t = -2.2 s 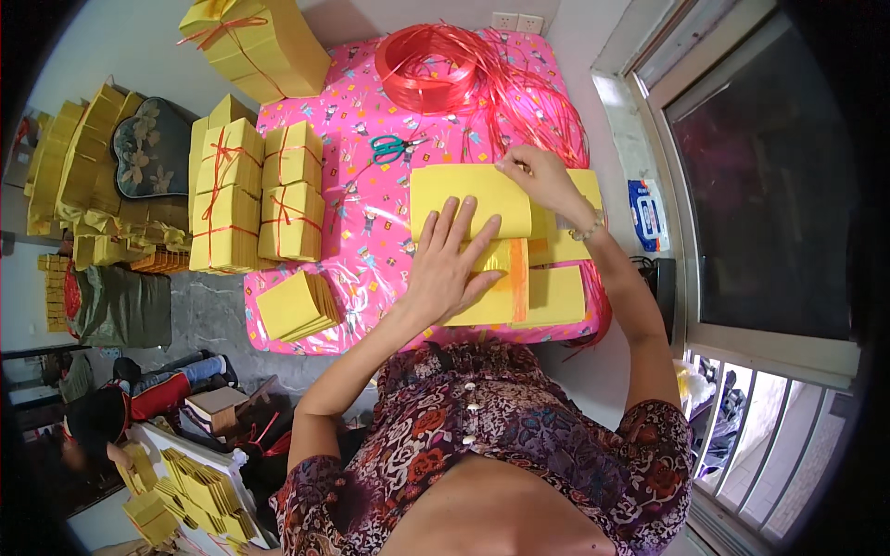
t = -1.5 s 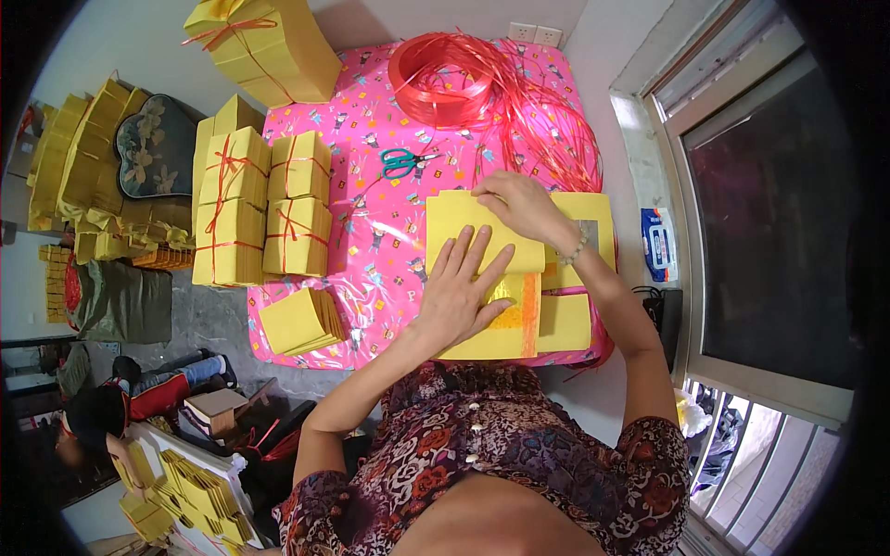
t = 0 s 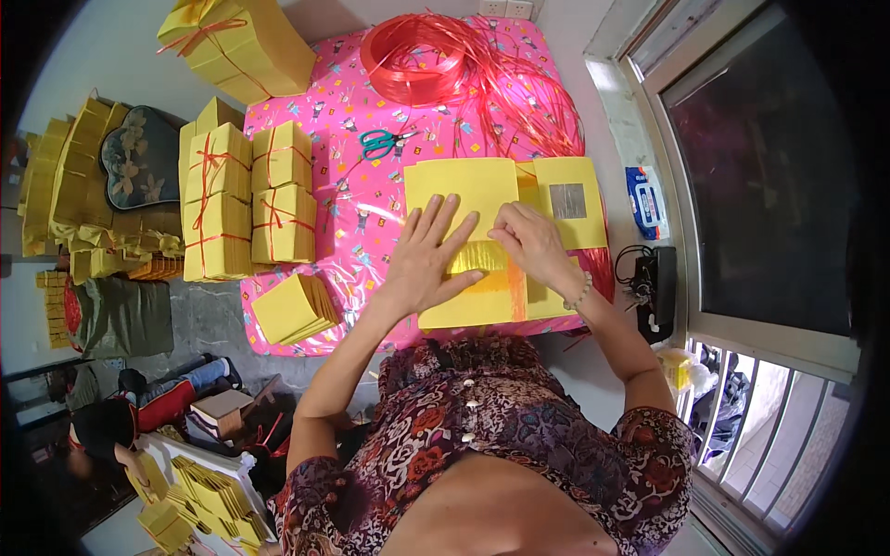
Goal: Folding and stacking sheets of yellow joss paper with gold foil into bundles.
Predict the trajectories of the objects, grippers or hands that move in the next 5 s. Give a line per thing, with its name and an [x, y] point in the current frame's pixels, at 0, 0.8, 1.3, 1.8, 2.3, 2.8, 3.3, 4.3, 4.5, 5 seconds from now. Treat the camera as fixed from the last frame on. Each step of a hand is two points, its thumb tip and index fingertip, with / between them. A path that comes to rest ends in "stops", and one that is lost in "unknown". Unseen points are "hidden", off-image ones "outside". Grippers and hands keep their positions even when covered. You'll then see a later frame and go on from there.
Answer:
yellow joss paper sheet with gold foil: [462, 199] [458, 200] [429, 186] [287, 266] [278, 311] [292, 308] stops
yellow joss paper sheet with gold foil: [480, 271] [480, 271] [480, 271] [480, 271] [480, 271] [480, 271] [480, 271] [480, 271] [480, 271] [462, 231]
left hand: [480, 275]/[474, 214] [443, 233]/[439, 190] [441, 189]/[394, 180] [309, 268]/[296, 268] [288, 318]/[272, 324] [300, 321]/[268, 330] [291, 316]/[267, 310] [301, 306]/[272, 299] [316, 287]/[302, 272] [463, 311]/[458, 291]
right hand: [493, 233]/[506, 228] [487, 234]/[485, 209] [474, 209]/[469, 189] [458, 234]/[447, 197] [493, 225]/[488, 195] [503, 227]/[495, 200] [505, 246]/[497, 231] [498, 311]/[504, 289] [498, 313]/[506, 293] [497, 287]/[501, 284]

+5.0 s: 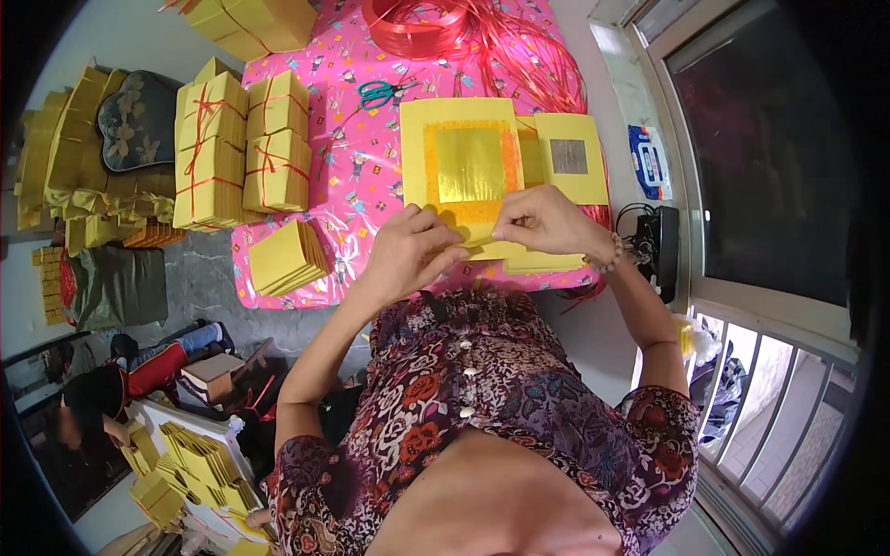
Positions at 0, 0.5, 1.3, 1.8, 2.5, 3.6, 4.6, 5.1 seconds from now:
yellow joss paper sheet with gold foil: [463, 171] [462, 168] [461, 165] [463, 158] [465, 139] [468, 144] [465, 140] [462, 139]
left hand: [462, 261]/[457, 239] [456, 229]/[449, 231] [455, 227]/[446, 232] [460, 228]/[461, 184] [496, 212]/[489, 150] [500, 224]/[490, 159] [483, 239]/[481, 163] unknown
right hand: [499, 237]/[503, 234] [492, 223]/[504, 224] [492, 224]/[505, 222] [496, 143]/[506, 149] [469, 100]/[472, 96] [464, 108]/[461, 98] [490, 181]/[508, 175] [489, 181]/[500, 163]

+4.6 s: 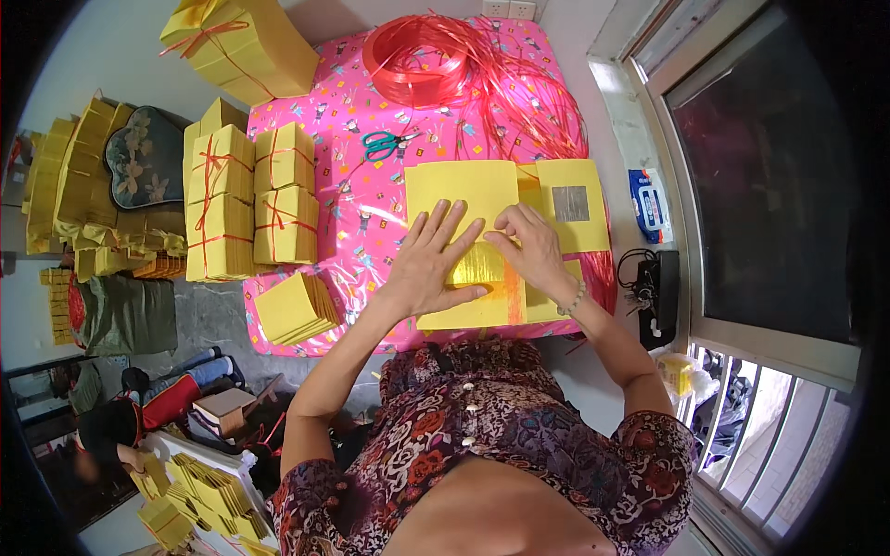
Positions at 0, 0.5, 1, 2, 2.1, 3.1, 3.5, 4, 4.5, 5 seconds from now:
yellow joss paper sheet with gold foil: [463, 200] [461, 199] [457, 197] [311, 251] [302, 261] [303, 297] [303, 300] [294, 299] stops
yellow joss paper sheet with gold foil: [480, 271] [480, 271] [480, 271] [480, 271] [480, 271] [480, 271] [480, 271] [480, 271] [480, 271] [455, 250]
right hand: [488, 237]/[505, 230] [487, 236]/[498, 218] [490, 232]/[493, 211] [492, 217]/[485, 194] [494, 218]/[488, 198] [512, 227]/[506, 217] [517, 233]/[510, 223] [522, 244]/[516, 233] [498, 295]/[498, 274] [497, 307]/[502, 291]

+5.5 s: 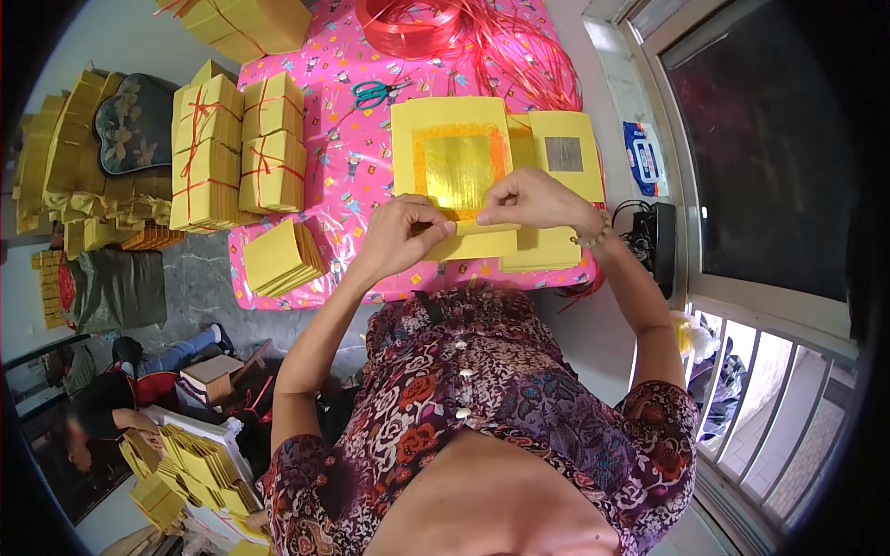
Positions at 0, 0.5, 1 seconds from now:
yellow joss paper sheet with gold foil: [453, 170] [439, 166] [433, 154]
left hand: [448, 228]/[440, 228] [431, 225]/[424, 227] [423, 205]/[413, 185]
right hand: [483, 223]/[499, 222] [462, 216]/[492, 216] [457, 188]/[466, 185]

